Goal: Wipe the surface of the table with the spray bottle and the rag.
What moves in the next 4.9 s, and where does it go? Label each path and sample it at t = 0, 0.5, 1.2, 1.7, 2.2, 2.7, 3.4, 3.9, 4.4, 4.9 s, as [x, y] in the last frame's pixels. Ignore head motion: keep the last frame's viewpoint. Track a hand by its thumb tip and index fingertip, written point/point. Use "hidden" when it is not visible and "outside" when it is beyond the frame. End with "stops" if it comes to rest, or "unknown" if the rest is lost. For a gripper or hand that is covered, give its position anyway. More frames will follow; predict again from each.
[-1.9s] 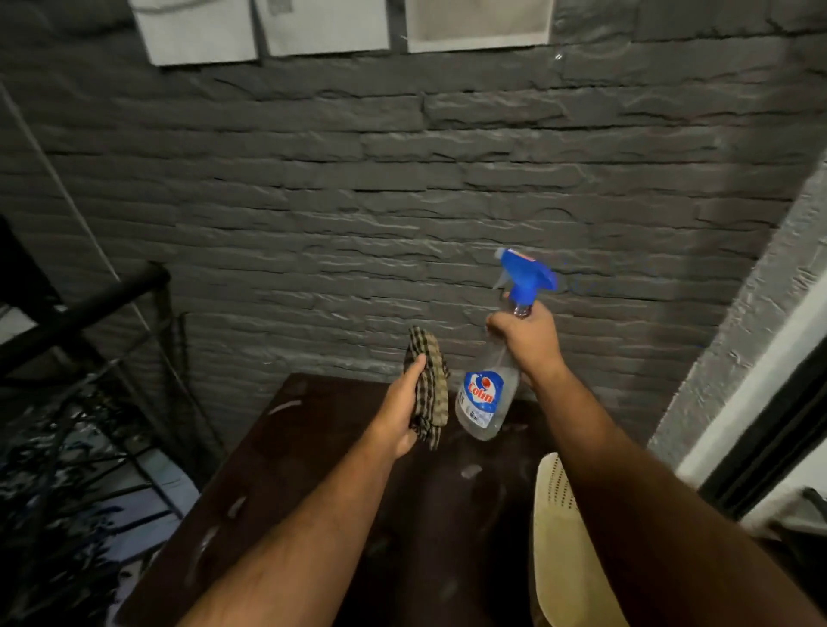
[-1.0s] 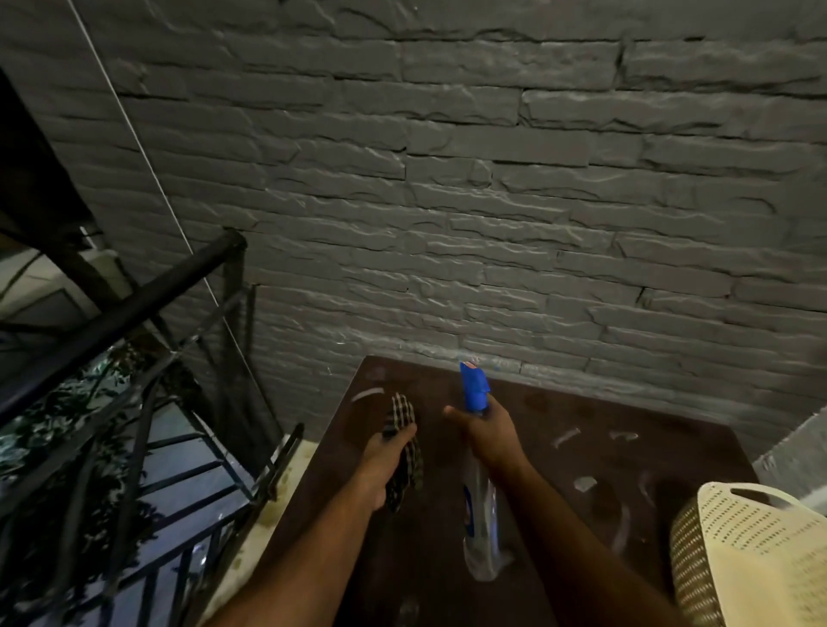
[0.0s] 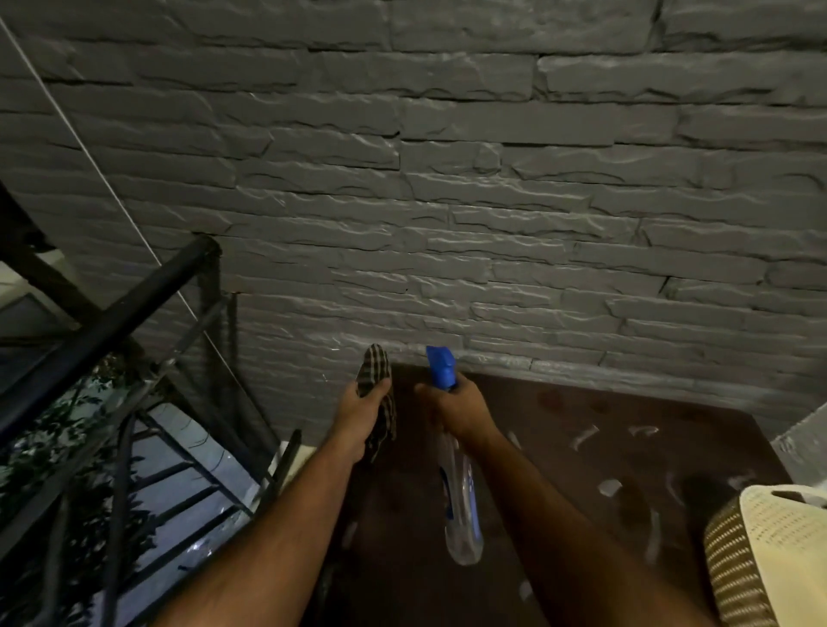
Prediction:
clear spray bottle with blue nozzle: [455, 468] [419, 455] [423, 474] [423, 451] [412, 446] [415, 434] [421, 429] [420, 444] stops
checkered rag: [379, 401] [318, 398] [320, 397] [329, 381] [356, 367] [381, 377] [390, 379] [382, 384] [383, 370] [403, 397]
left hand: [385, 377]/[378, 383] [320, 377]/[311, 386] [321, 378]/[313, 386] [334, 368]/[327, 378] [355, 368]/[348, 366] [384, 396]/[387, 381] [388, 396]/[395, 381] [381, 393]/[384, 381] [388, 384]/[387, 372] [406, 416]/[415, 404]
right hand: [415, 392]/[427, 388] [390, 389]/[399, 388] [383, 418]/[390, 410] [385, 387]/[399, 386] [385, 389]/[393, 399] [389, 386]/[396, 393] [396, 384]/[402, 392] [396, 396]/[401, 401] stops

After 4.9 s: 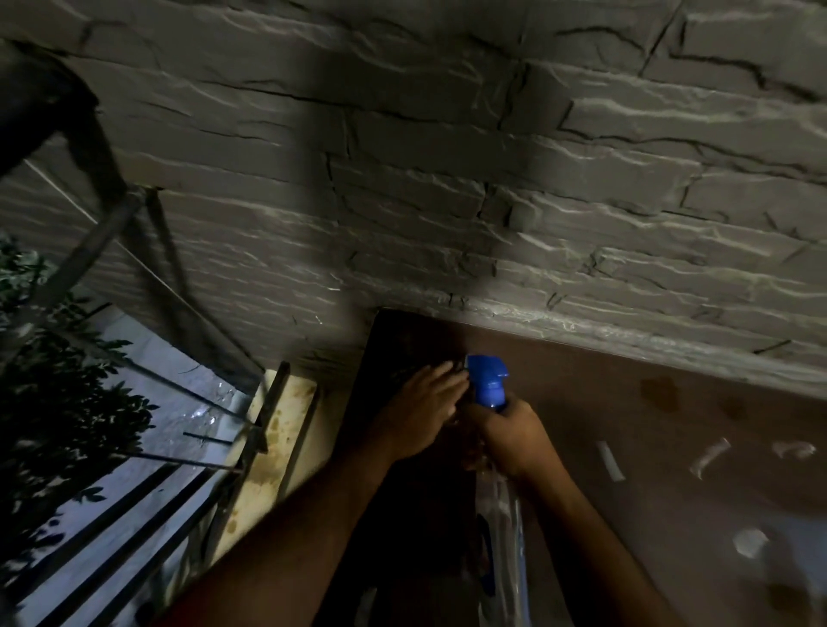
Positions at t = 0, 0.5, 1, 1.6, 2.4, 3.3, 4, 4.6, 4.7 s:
clear spray bottle with blue nozzle: [496, 507] [492, 566] outside outside outside outside outside outside outside
checkered rag: [442, 375] [406, 391] [405, 377] [382, 443] [400, 467] [393, 431] [398, 515] [369, 512] [369, 516]
left hand: [447, 406]/[458, 384] [396, 399]/[405, 379] [399, 393]/[407, 366] [367, 464]/[383, 439] [377, 492]/[395, 463] [384, 447]/[397, 417] [384, 545]/[400, 514] [361, 533]/[377, 491] [362, 531]/[377, 491]
right hand: [458, 416]/[459, 417] [445, 475]/[448, 470] [421, 534]/[429, 528] [431, 560]/[440, 542] [425, 554]/[433, 534] [431, 586]/[440, 560] outside outside outside

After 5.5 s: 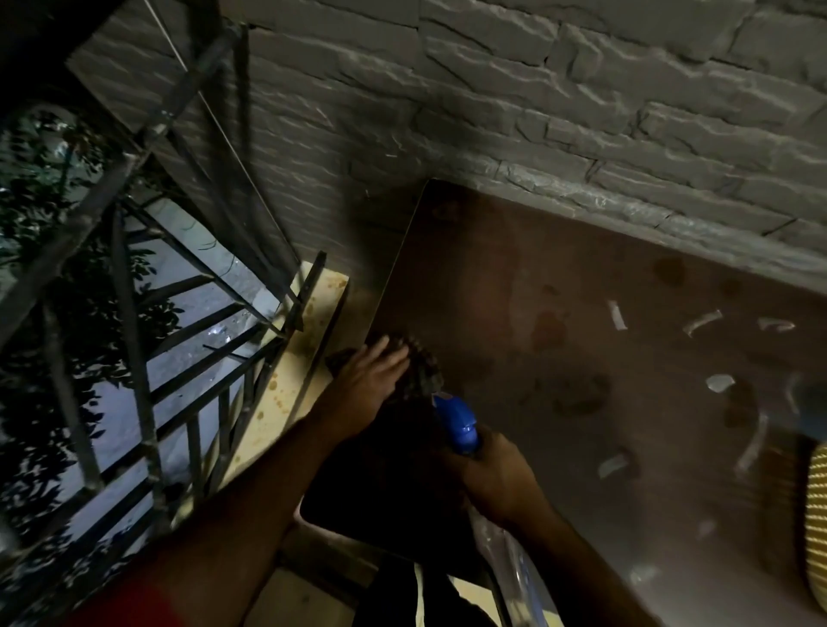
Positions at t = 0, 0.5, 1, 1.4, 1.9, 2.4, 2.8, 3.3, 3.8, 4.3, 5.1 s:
clear spray bottle with blue nozzle: [492, 535] [509, 566] [521, 583] outside outside outside outside outside outside [665, 589] [599, 436]
checkered rag: [402, 363] [415, 388] [387, 444] [376, 470] [359, 463] [362, 450] [388, 442] [432, 407] [458, 368] [495, 398] [494, 303]
left hand: [391, 388]/[405, 368] [410, 430]/[421, 409] [403, 478]/[416, 450] [383, 507]/[397, 472] [359, 492]/[365, 454] [382, 480]/[378, 442] [396, 480]/[404, 441] [439, 440]/[449, 406] [477, 415]/[483, 384] [491, 432]/[500, 398] [494, 324]/[499, 301]
right hand: [433, 453]/[447, 448] [449, 486]/[452, 464] [445, 503]/[453, 481] [440, 573]/[450, 546] [425, 588]/[427, 561] [445, 597]/[453, 567] [484, 572]/[491, 552] [501, 519]/[512, 515] [539, 522]/[538, 519] [608, 486]/[590, 476] [565, 355]/[564, 360]

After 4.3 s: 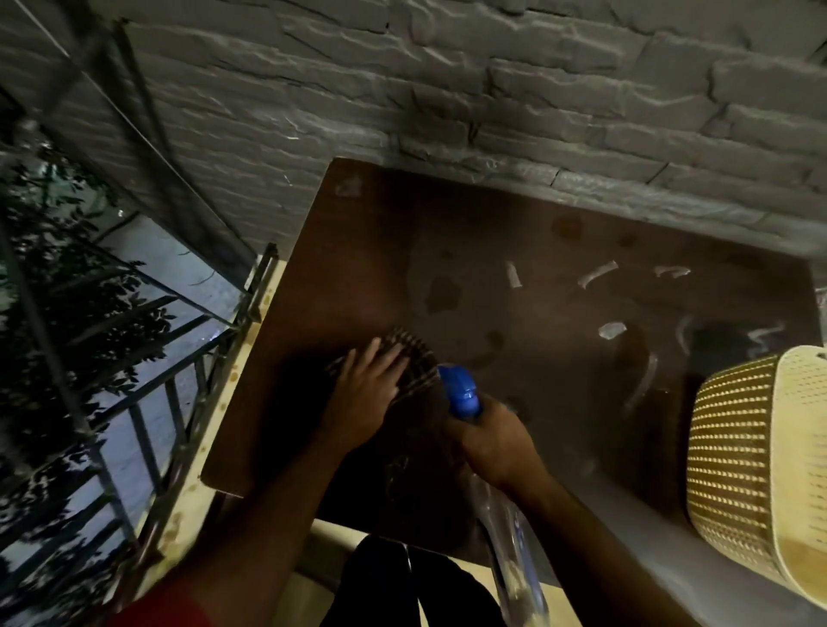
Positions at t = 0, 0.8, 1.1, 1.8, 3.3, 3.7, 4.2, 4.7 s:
clear spray bottle with blue nozzle: [496, 512] [457, 382] [461, 324] [471, 277] [486, 326] [487, 331] [484, 336] [476, 340]
checkered rag: [394, 361] [394, 271] [367, 203] [408, 195] [419, 216] [437, 200] [426, 243] [421, 210]
left hand: [390, 393]/[399, 361] [392, 292]/[400, 270] [372, 216]/[371, 198] [427, 204]/[424, 187] [428, 217]/[431, 200] [457, 212]/[458, 195] [432, 259]/[443, 244] [439, 232]/[444, 215]
right hand: [445, 422]/[451, 420] [427, 309]/[437, 316] [432, 252]/[438, 260] [442, 210]/[446, 218] [466, 261]/[470, 265] [465, 271]/[466, 277] [462, 276]/[465, 285] [453, 277]/[455, 284]

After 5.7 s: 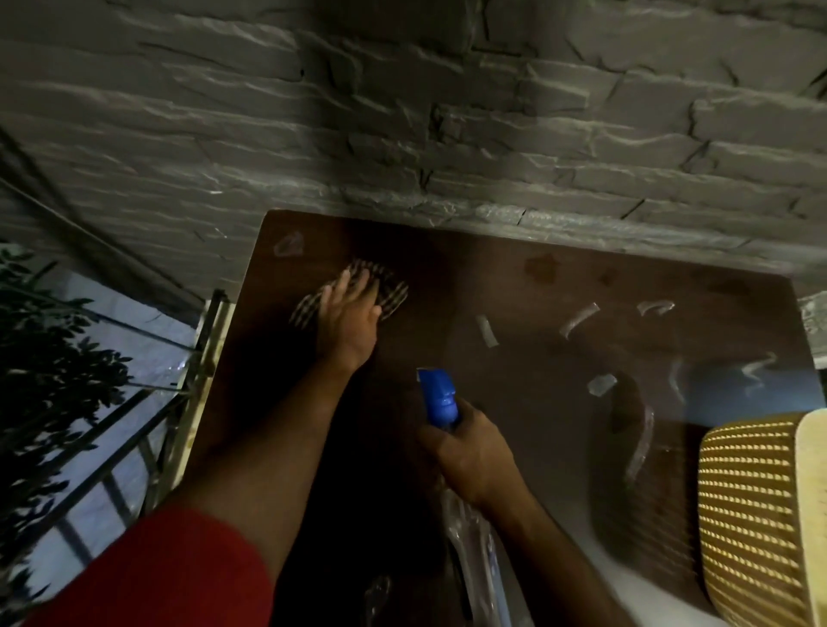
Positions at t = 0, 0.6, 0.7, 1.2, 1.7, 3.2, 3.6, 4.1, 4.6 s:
clear spray bottle with blue nozzle: [465, 520] [497, 548] [494, 550] [484, 572] [480, 569] outside outside outside outside
checkered rag: [357, 293] [375, 365] [380, 329] [386, 405] [372, 331] [380, 364] [396, 423] [395, 477] [383, 432]
left hand: [384, 321]/[385, 297] [382, 364]/[390, 340] [395, 353]/[401, 329] [399, 418]/[412, 399] [387, 356]/[393, 333] [398, 380]/[403, 351] [401, 464]/[412, 433] [402, 514]/[424, 485] [408, 470]/[418, 441]
right hand: [420, 434]/[430, 431] [442, 453]/[449, 446] [441, 452]/[451, 447] [431, 468]/[436, 457] [429, 470]/[436, 454] [444, 624]/[457, 606] outside outside outside/[455, 617]

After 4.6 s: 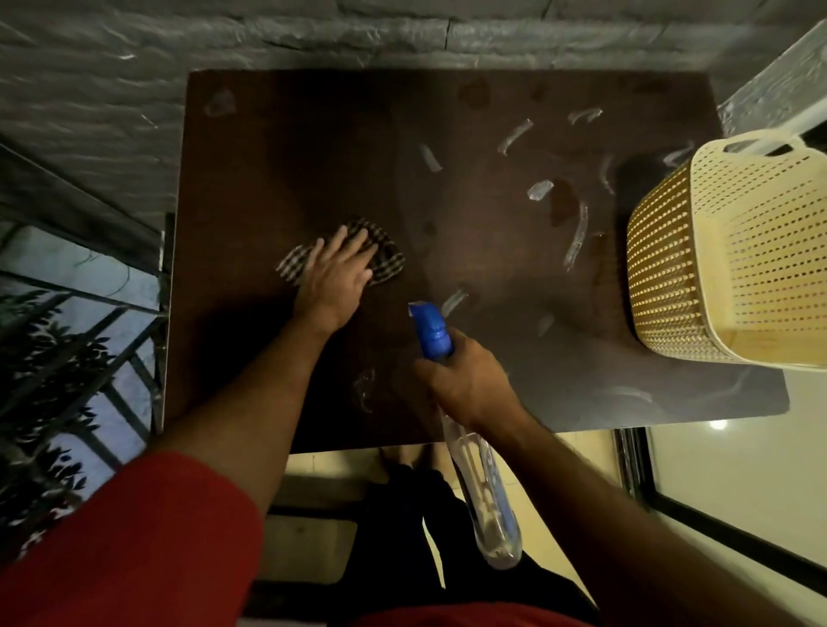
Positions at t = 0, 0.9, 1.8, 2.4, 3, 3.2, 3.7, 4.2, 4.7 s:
clear spray bottle with blue nozzle: [467, 445] [461, 483] [490, 525] [526, 547] [505, 520] [500, 508] [511, 501] [509, 495] [504, 404]
checkered rag: [346, 255] [378, 329] [364, 328] [326, 365] [331, 328] [379, 384] [366, 346] [337, 353] [331, 286]
left hand: [374, 283]/[381, 261] [393, 364]/[409, 349] [387, 371]/[396, 345] [343, 368]/[349, 335] [362, 348]/[364, 319] [418, 416]/[423, 396] [383, 365]/[390, 336] [353, 369]/[363, 344] [339, 291]/[341, 268]
right hand: [416, 364]/[423, 352] [404, 402]/[413, 391] [407, 457]/[414, 432] [447, 481]/[443, 446] [436, 451]/[440, 419] [433, 431]/[437, 409] [449, 422]/[452, 400] [446, 413]/[451, 392] [446, 322]/[447, 313]

